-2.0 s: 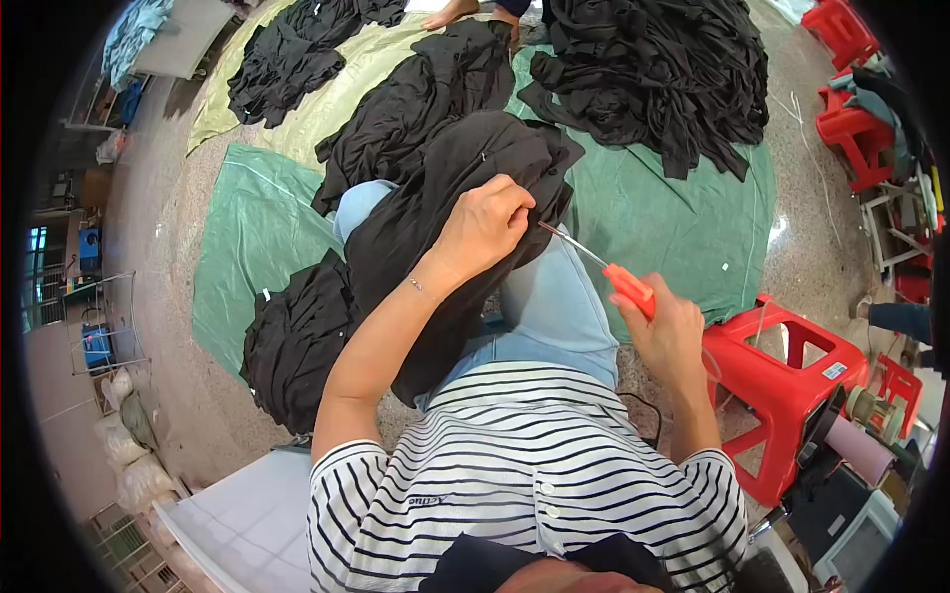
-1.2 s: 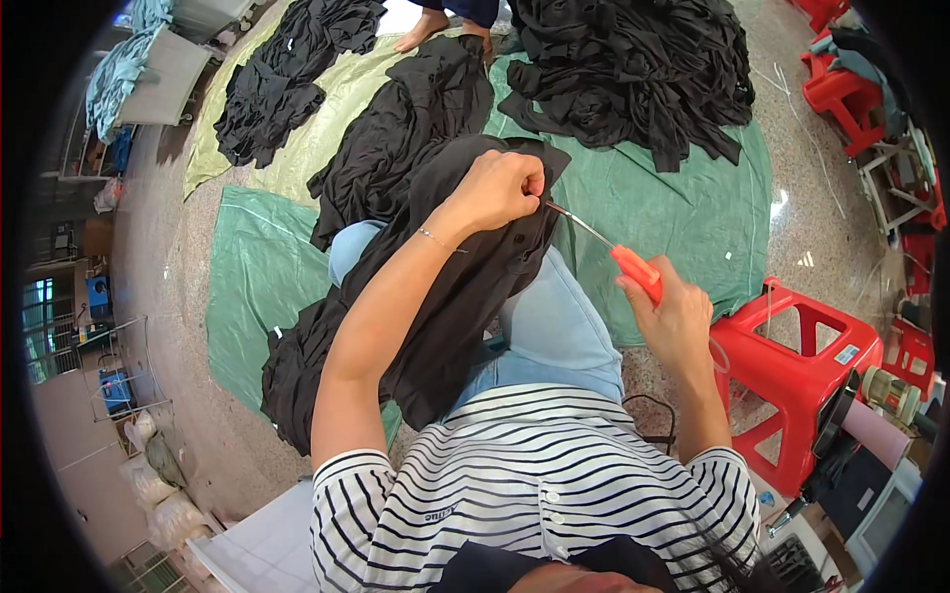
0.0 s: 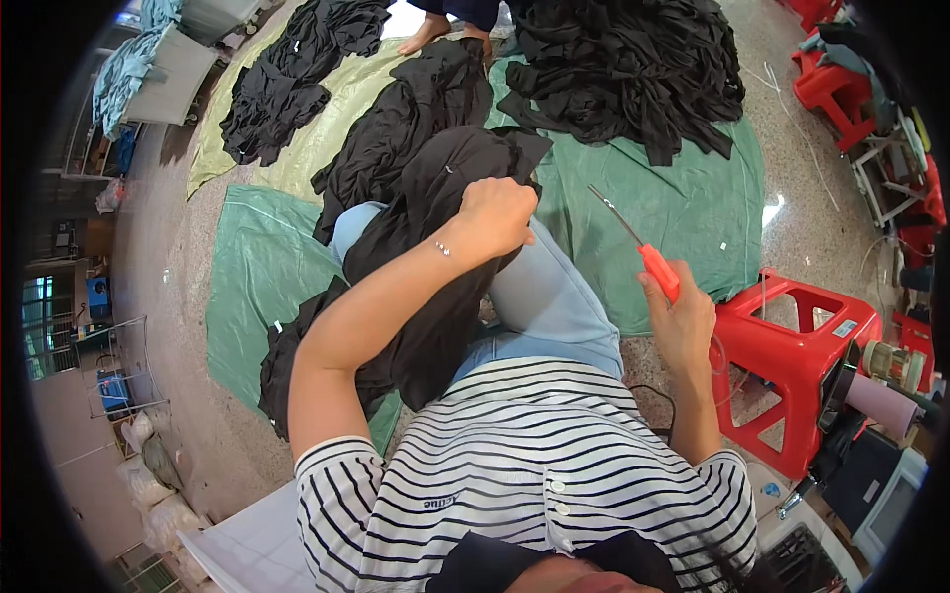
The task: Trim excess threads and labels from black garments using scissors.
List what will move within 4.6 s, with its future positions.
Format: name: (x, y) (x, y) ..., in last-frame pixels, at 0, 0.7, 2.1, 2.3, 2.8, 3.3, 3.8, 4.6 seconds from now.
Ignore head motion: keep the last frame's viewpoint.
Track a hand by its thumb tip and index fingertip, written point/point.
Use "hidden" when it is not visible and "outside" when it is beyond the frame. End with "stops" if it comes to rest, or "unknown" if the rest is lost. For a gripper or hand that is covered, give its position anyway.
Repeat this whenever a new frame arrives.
red-handled thread trimmer: (650, 258) (611, 273) (627, 251) (666, 238) (706, 225) (659, 184) (638, 162) hidden
black garment: (438, 267) (459, 268) (458, 263) (429, 245) (285, 268) (279, 443) (261, 391) (314, 239)
left hand: (520, 239)/(510, 219) (527, 179)/(520, 181) (531, 178)/(533, 186) (545, 193)/(528, 121) (211, 292)/(211, 252) (184, 524)/(181, 523) (211, 371)/(205, 371) (462, 120)/(451, 117)
right hand: (643, 276)/(660, 270) (605, 296)/(632, 291) (623, 269)/(646, 270) (659, 256)/(674, 256) (692, 236)/(702, 237) (641, 198)/(655, 182) (627, 181)/(640, 170) (656, 309)/(663, 298)

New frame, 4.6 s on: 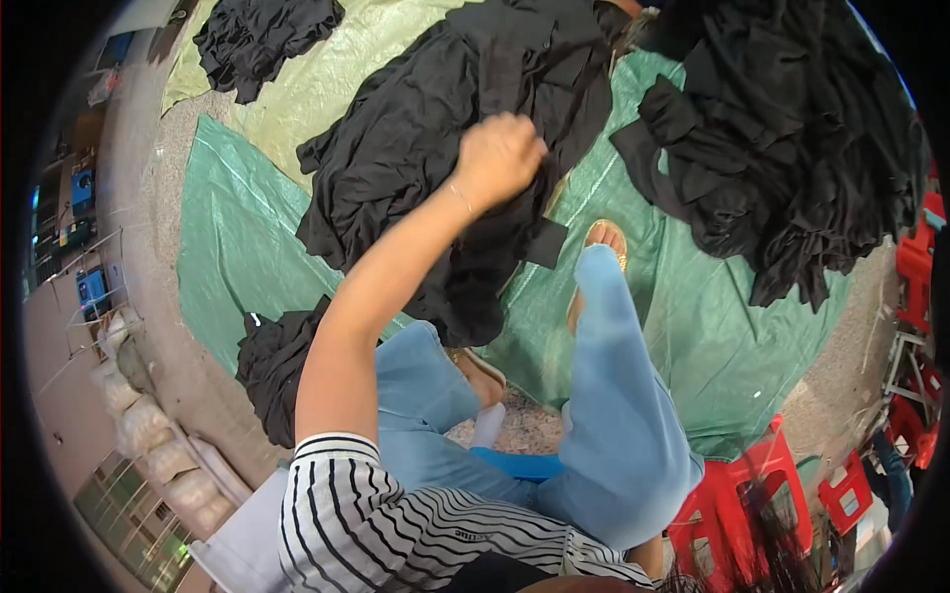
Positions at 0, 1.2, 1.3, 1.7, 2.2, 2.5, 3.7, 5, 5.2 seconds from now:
red-handled thread trimmer: hidden hidden hidden hidden hidden hidden hidden (683, 410) (706, 421)
bundle of black garments: (460, 148) (437, 182) (437, 182) (447, 180) (452, 161) (455, 149) (463, 135) outside outside
left hand: (531, 150)/(514, 137) (413, 328)/(429, 272) (424, 313)/(458, 281) (441, 241)/(443, 234) unknown
right hand: (658, 454)/(670, 443) (644, 497)/(651, 484) (644, 500)/(651, 487) (643, 500)/(650, 488) (640, 499)/(648, 487) (631, 449)/(640, 439) (642, 399)/(653, 388) (669, 418)/(685, 411) (692, 430)/(706, 421)

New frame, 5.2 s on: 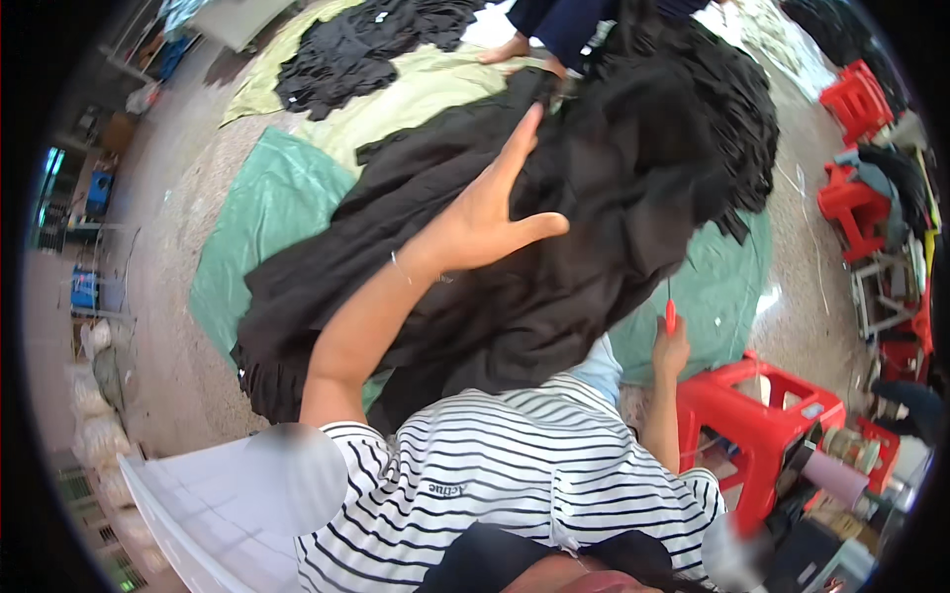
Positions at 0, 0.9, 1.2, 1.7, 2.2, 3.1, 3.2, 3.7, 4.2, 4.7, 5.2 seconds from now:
red-handled thread trimmer: (671, 310) (632, 187) (640, 163) (839, 74) (883, 146) (614, 171) (617, 165) (816, 77) (640, 181) (624, 256) (637, 233)
bundle of black garments: (512, 274) (508, 268) (518, 337) stops
black buttoned shirt: hidden (502, 222) (523, 218) (572, 200) (408, 290) (478, 235) (482, 236) (406, 238) (487, 233) stops
left hand: (553, 237)/(532, 120) (438, 239)/(391, 197) (456, 188)/(445, 176) (460, 258)/(451, 205) (205, 305)/(187, 250) (414, 317)/(408, 300) (391, 317)/(384, 300) (167, 258)/(175, 221) (507, 196)/(510, 185) (539, 204)/(535, 192) (541, 185)/(539, 175)
right hand: (661, 317)/(672, 315) (622, 200)/(628, 199) (625, 182)/(633, 172) (788, 62)/(799, 29) (839, 132)/(859, 102) (601, 198)/(614, 180) (606, 194)/(620, 168) (755, 80)/(789, 46) (631, 206)/(644, 170) (627, 280)/(654, 274) (635, 254)/(660, 251)

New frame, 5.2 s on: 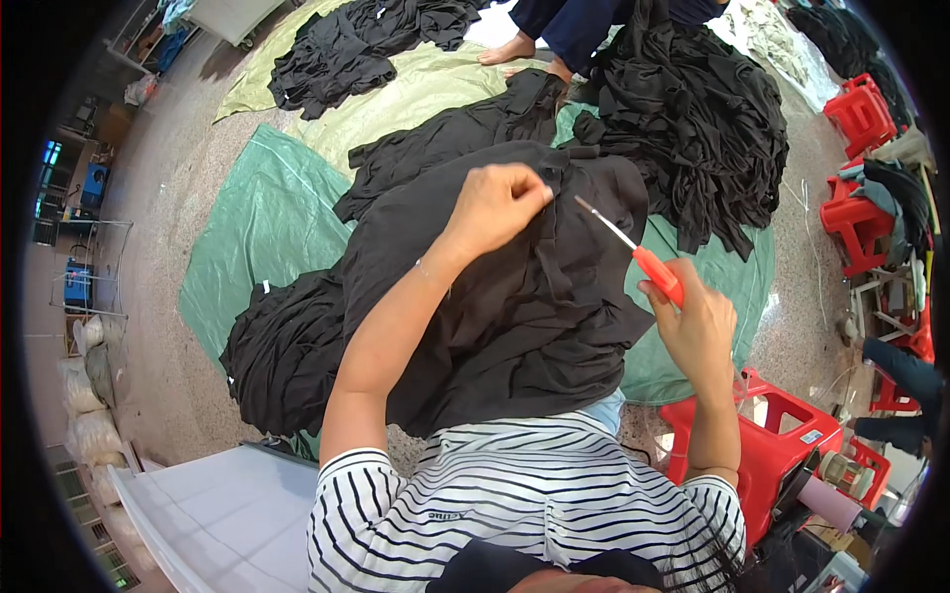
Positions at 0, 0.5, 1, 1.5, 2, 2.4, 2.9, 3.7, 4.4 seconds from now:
red-handled thread trimmer: (647, 262) (638, 246) (641, 241) (661, 319) (632, 347) (627, 346) (623, 349) (651, 348) (649, 341)
black buttoned shirt: (482, 259) (487, 251) (482, 258) (479, 245) (478, 275) (474, 273) (473, 274) (485, 253) (487, 234)
left hand: (543, 204)/(541, 192) (550, 186)/(549, 174) (540, 179)/(543, 167) (539, 283)/(558, 272) (569, 231)/(551, 227) (560, 226)/(544, 228) (554, 219)/(543, 223) (580, 237)/(568, 232) (562, 198)/(540, 225)
right hand: (644, 286)/(670, 283) (641, 271)/(671, 270) (639, 267)/(669, 266) (648, 334)/(666, 328) (622, 365)/(644, 357) (614, 364)/(640, 360) (612, 367)/(638, 357) (639, 363)/(662, 357) (633, 358)/(657, 358)

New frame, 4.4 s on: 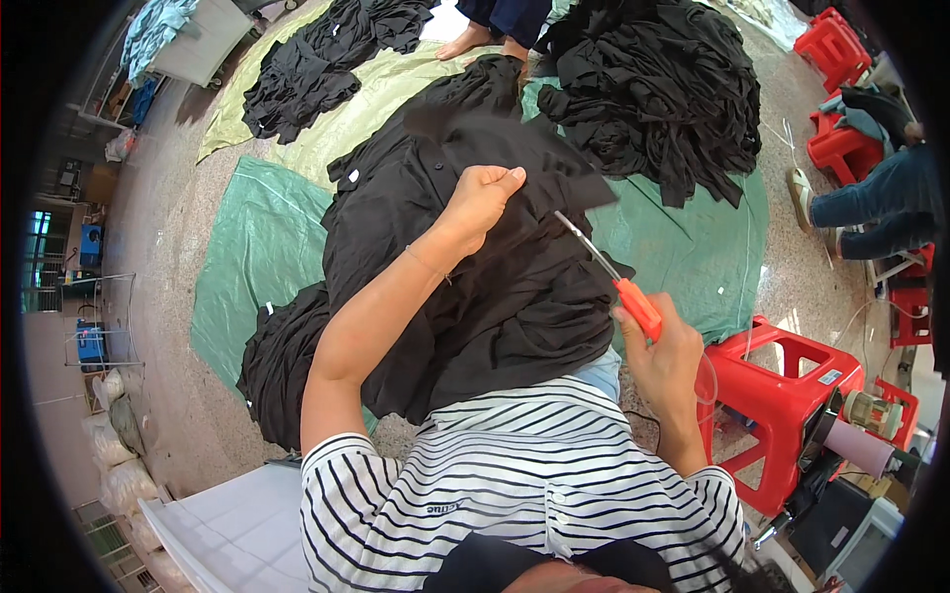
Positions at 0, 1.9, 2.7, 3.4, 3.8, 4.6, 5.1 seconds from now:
red-handled thread trimmer: (629, 294) (664, 239) (703, 233) (832, 335) (850, 196) (715, 215) (666, 224)
black buttoned shirt: (453, 215) (295, 361) stops
black buttoned shirt: hidden (539, 347) (562, 331) (609, 350) (596, 372) (481, 265) (459, 244)
left hand: (521, 168)/(503, 198) (301, 282)/(298, 276) (490, 379)/(479, 344) (475, 411)/(469, 380) unknown
right hand: (616, 313)/(642, 311) (653, 251)/(668, 251) (676, 273)/(701, 229) (811, 329)/(843, 308) (815, 187)/(854, 152) unknown

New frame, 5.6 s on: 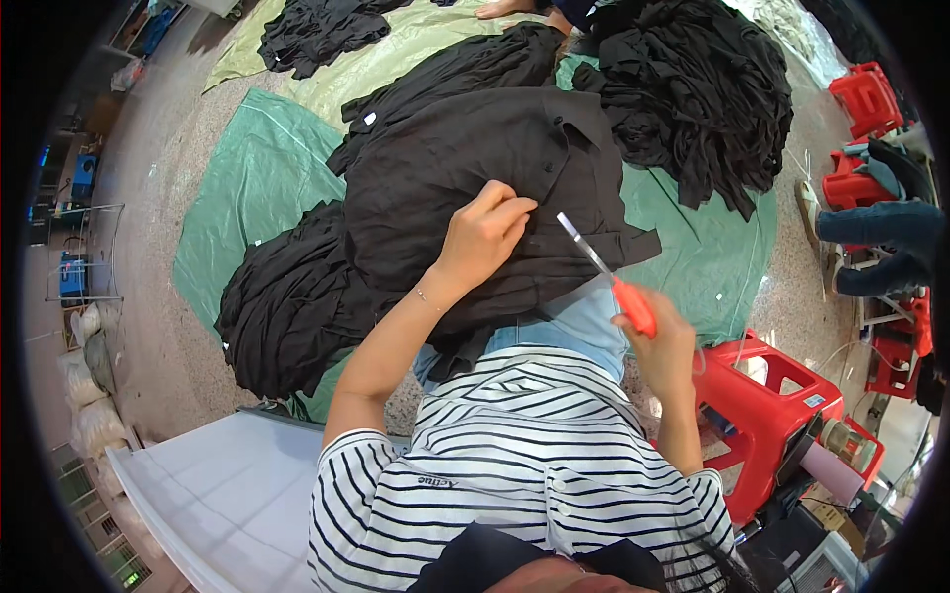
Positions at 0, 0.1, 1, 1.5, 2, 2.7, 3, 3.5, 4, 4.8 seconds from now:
red-handled thread trimmer: (625, 295) (613, 307) (631, 271) (621, 268) (636, 329) (639, 326) (647, 341) (647, 330) (693, 294) (721, 218)
black buttoned shirt: (482, 193) (484, 191) (486, 204) (483, 202) (482, 198) (497, 194) (499, 190) (495, 195) (441, 207) (144, 317)
left hand: (522, 220)/(529, 206) (519, 215)/(524, 203) (547, 178)/(554, 164) (544, 171)/(544, 157) (530, 249)/(531, 233) (564, 240)/(549, 235) (579, 233)/(569, 234) (585, 230)/(576, 234) (456, 139)/(450, 109) unknown
right hand: (618, 316)/(636, 286) (603, 325)/(623, 303) (620, 289)/(642, 279) (610, 286)/(633, 285) (624, 342)/(643, 331) (632, 344)/(650, 338) (638, 356)/(656, 354) (638, 341)/(655, 336) (679, 303)/(690, 299) (701, 225)/(715, 215)

